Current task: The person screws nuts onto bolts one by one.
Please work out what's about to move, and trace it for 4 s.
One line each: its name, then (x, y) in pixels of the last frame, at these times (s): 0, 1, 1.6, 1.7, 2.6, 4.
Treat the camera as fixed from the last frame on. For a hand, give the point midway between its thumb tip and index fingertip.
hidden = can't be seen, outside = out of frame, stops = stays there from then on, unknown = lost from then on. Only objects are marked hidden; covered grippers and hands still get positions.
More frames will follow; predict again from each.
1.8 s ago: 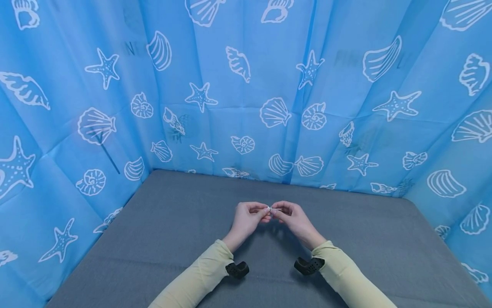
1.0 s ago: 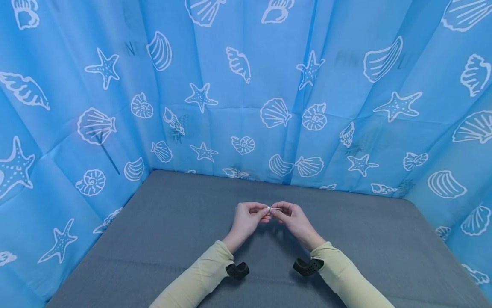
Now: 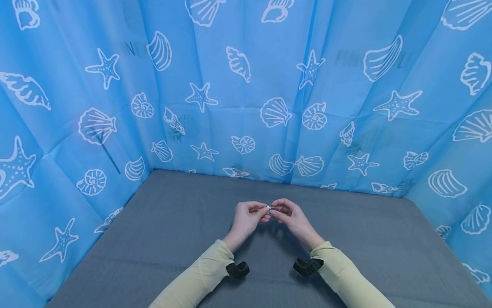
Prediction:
silver metal bolt: (271, 208) (270, 210) (270, 210) (270, 210) (269, 209) (261, 220)
small silver nut: (270, 208) (269, 210) (268, 210) (268, 210) (266, 208) (259, 220)
left hand: (274, 207) (274, 209) (274, 209) (274, 209) (270, 208) (262, 216)
right hand: (275, 209) (275, 210) (274, 210) (274, 210) (277, 210) (271, 219)

